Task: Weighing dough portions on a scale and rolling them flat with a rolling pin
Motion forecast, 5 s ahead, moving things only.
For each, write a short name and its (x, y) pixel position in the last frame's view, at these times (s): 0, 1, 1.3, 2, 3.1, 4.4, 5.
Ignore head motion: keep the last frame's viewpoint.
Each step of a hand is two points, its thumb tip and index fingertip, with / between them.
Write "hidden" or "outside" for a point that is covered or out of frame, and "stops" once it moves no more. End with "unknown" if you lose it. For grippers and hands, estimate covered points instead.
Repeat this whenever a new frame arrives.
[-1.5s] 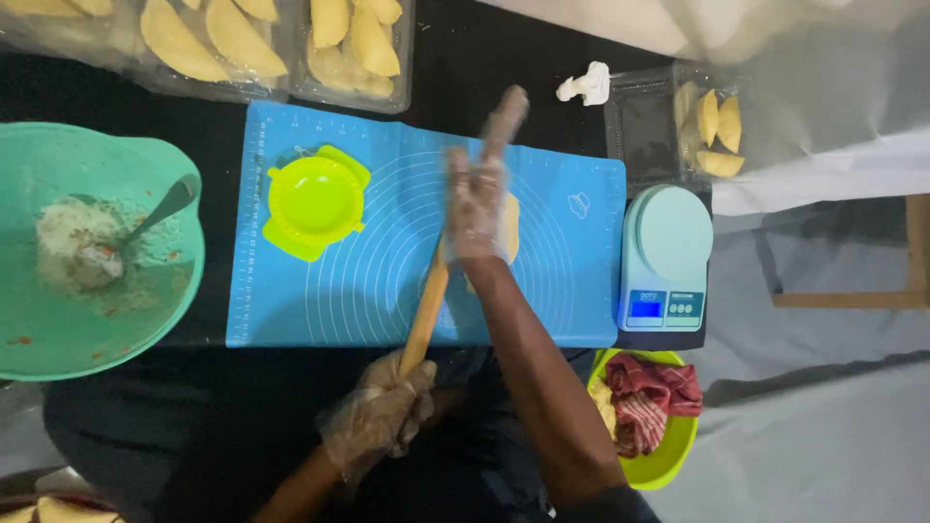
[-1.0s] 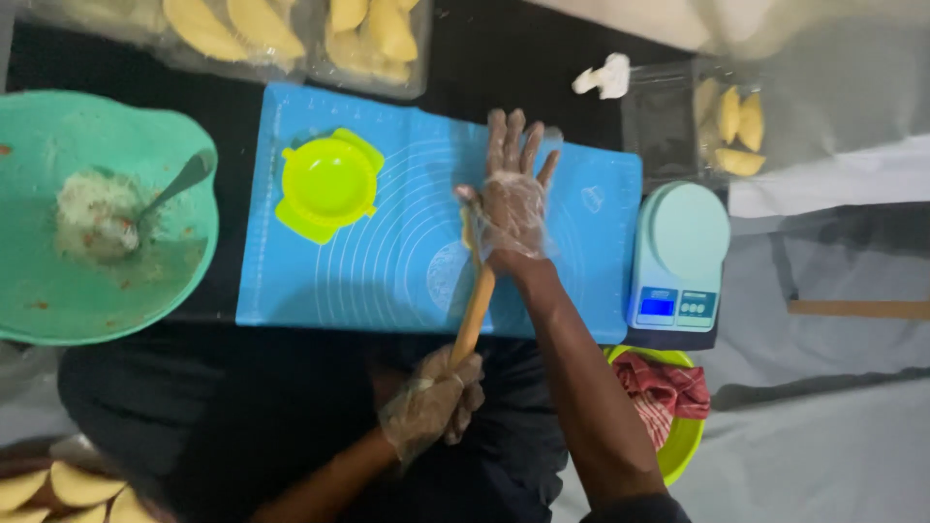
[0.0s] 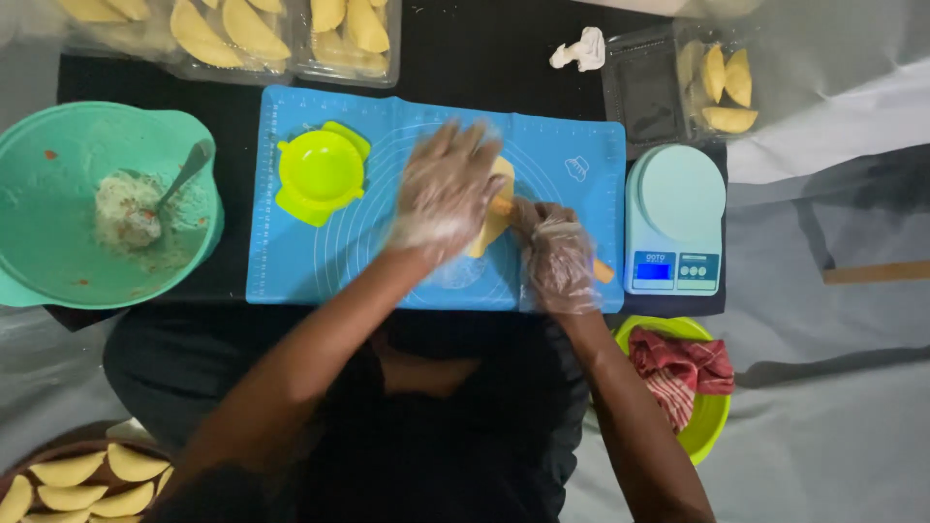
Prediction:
wooden rolling pin: (511, 214) (489, 245) (485, 255) (512, 229) (522, 259) (518, 254) (521, 293)
left hand: (500, 188)/(493, 160) (449, 217)/(456, 172) (437, 230)/(445, 188) (483, 200)/(472, 161) (494, 270)/(484, 212) (487, 278)/(484, 216) (482, 282)/(478, 230)
right hand: (500, 212)/(500, 181) (481, 246)/(488, 239) (484, 260)/(488, 248) (521, 231)/(512, 218) (540, 278)/(535, 254) (539, 264)/(541, 248) (540, 329)/(544, 312)

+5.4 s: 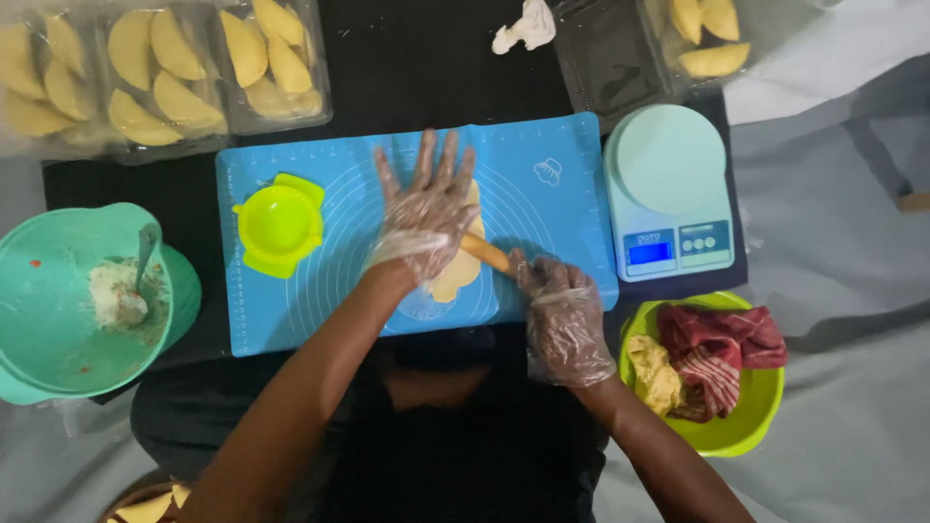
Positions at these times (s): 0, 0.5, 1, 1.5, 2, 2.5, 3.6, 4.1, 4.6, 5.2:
wooden rolling pin: (498, 260) (517, 231) (490, 241) (514, 229) (476, 245) (400, 266) (392, 257) (368, 237) (399, 246) (447, 270)
left hand: (485, 211)/(467, 148) (538, 144)/(548, 75) (475, 156)/(469, 91) (525, 146)/(533, 84) (435, 274)/(439, 239) (377, 300)/(370, 283) (384, 283)/(374, 250) (342, 265)/(335, 228) (362, 260)/(367, 257) (471, 189)/(468, 121)
right hand: (535, 296)/(514, 257) (546, 263)/(538, 220) (522, 278)/(521, 237) (535, 251)/(539, 227) (504, 258)/(505, 225) (396, 212)/(368, 157) (371, 175)/(378, 103) (321, 145)/(356, 50) (413, 275)/(425, 232) (465, 301)/(461, 269)

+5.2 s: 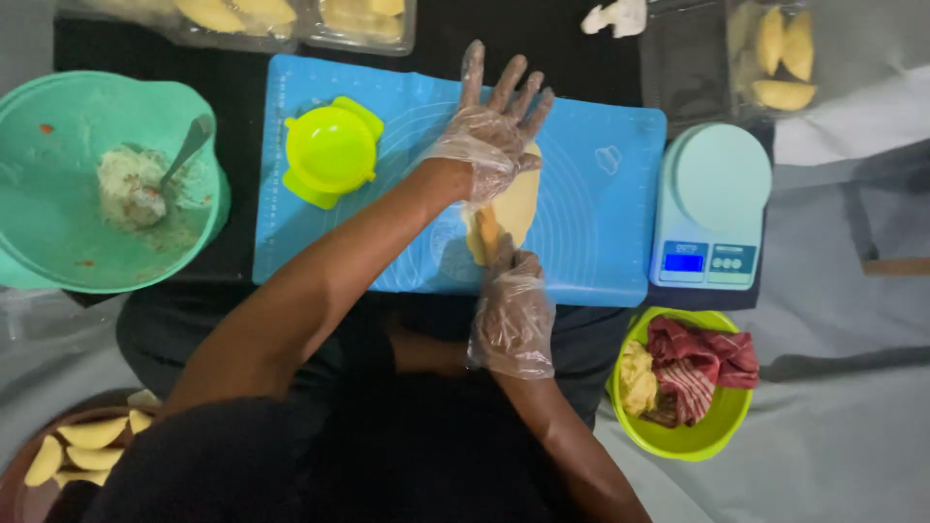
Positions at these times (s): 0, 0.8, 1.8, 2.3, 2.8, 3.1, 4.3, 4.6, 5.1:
wooden rolling pin: (491, 240) (457, 257) (481, 261) (490, 284) (606, 206) (605, 201) (604, 203) (600, 202) (584, 253)
flattened piece of pale yellow dough: (503, 205) (503, 205) (503, 205) (503, 205) (503, 205) (490, 203) (524, 200) stops
left hand: (540, 164)/(555, 94) (472, 176)/(479, 121) (458, 234)/(470, 183) (425, 276)/(424, 222) (469, 290)/(481, 271) (463, 275)/(477, 257) (466, 137)/(468, 120) (504, 162)/(497, 134) (502, 149)/(493, 140)
right hand: (504, 274)/(509, 242) (466, 299)/(477, 260) (480, 285)/(492, 271) (512, 313)/(516, 292) (579, 244)/(597, 235) (505, 271)/(509, 243) (591, 186)/(597, 173) (589, 213)/(620, 202) (579, 276)/(596, 246)

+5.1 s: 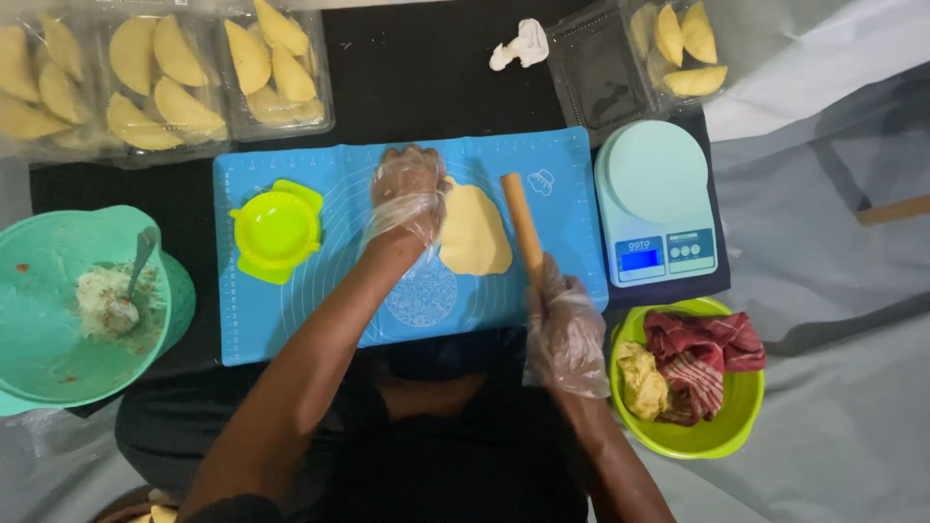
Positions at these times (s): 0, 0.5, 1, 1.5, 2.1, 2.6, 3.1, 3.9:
wooden rolling pin: (535, 267) (540, 258) (492, 256) (519, 242) (521, 255) (528, 244) (524, 247) (472, 285)
left hand: (445, 185)/(434, 179) (445, 181)/(437, 177) (459, 172)/(466, 156) (555, 171)/(577, 120) (567, 163)/(581, 110) (582, 150)/(599, 107) (487, 231)/(492, 221) (479, 342)/(491, 330)
right hand: (529, 292)/(542, 259) (538, 282)/(547, 250) (494, 270)/(511, 266) (554, 274)/(536, 230) (535, 284)/(541, 245) (547, 276)/(549, 234) (516, 282)/(535, 259) (403, 221)/(398, 150)

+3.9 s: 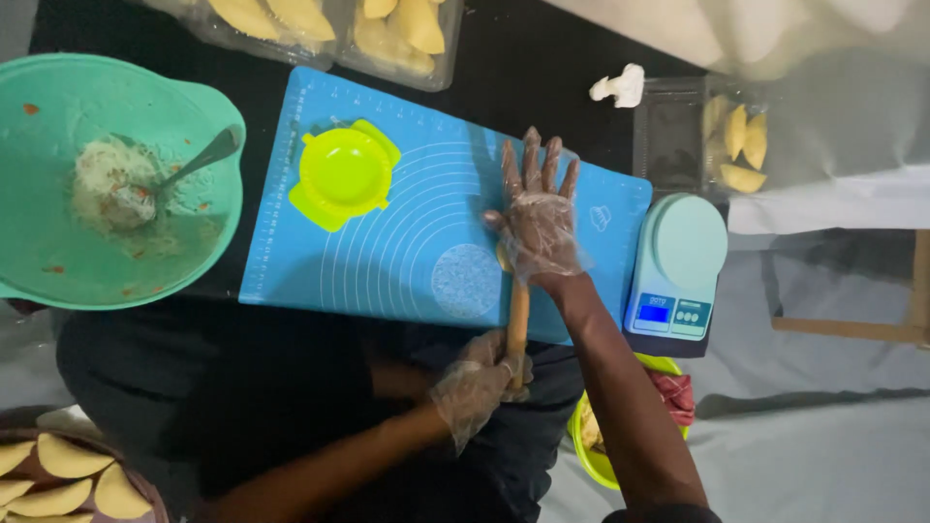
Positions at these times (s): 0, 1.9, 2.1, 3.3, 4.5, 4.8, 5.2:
wooden rolling pin: (520, 298) (508, 311) (564, 277) (587, 206) (543, 279) (521, 287) (517, 318)
left hand: (518, 356)/(527, 346) (503, 413)/(500, 412) (562, 285)/(551, 260) (601, 116)/(615, 57) (507, 265)/(528, 221) (477, 286)/(501, 242) (506, 339)/(513, 296)
right hand: (477, 216)/(505, 147) (515, 335)/(513, 298) (550, 301)/(563, 281) (629, 183)/(651, 150) (552, 293)/(554, 283) (532, 315)/(528, 291) (539, 364)/(541, 326)

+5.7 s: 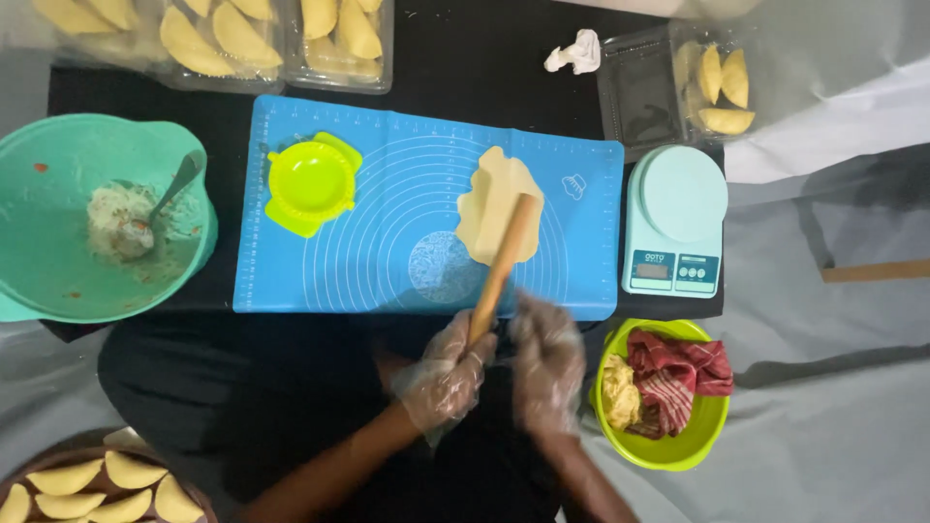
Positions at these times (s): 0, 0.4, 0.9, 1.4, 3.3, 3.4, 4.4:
wooden rolling pin: (493, 291) (478, 273) (440, 263) (500, 280) (562, 280) (556, 279) (538, 286)
left hand: (484, 329)/(489, 334) (478, 311)/(481, 327) (434, 338)/(437, 335) (497, 388)/(468, 343) (623, 178)/(611, 112) (619, 185)/(600, 120) (586, 178)/(580, 121)
right hand: (522, 316)/(515, 288) (473, 188)/(470, 133) (389, 166)/(422, 86) (493, 317)/(502, 331) (546, 344)/(531, 343) (543, 343)/(528, 342) (533, 332)/(521, 337)

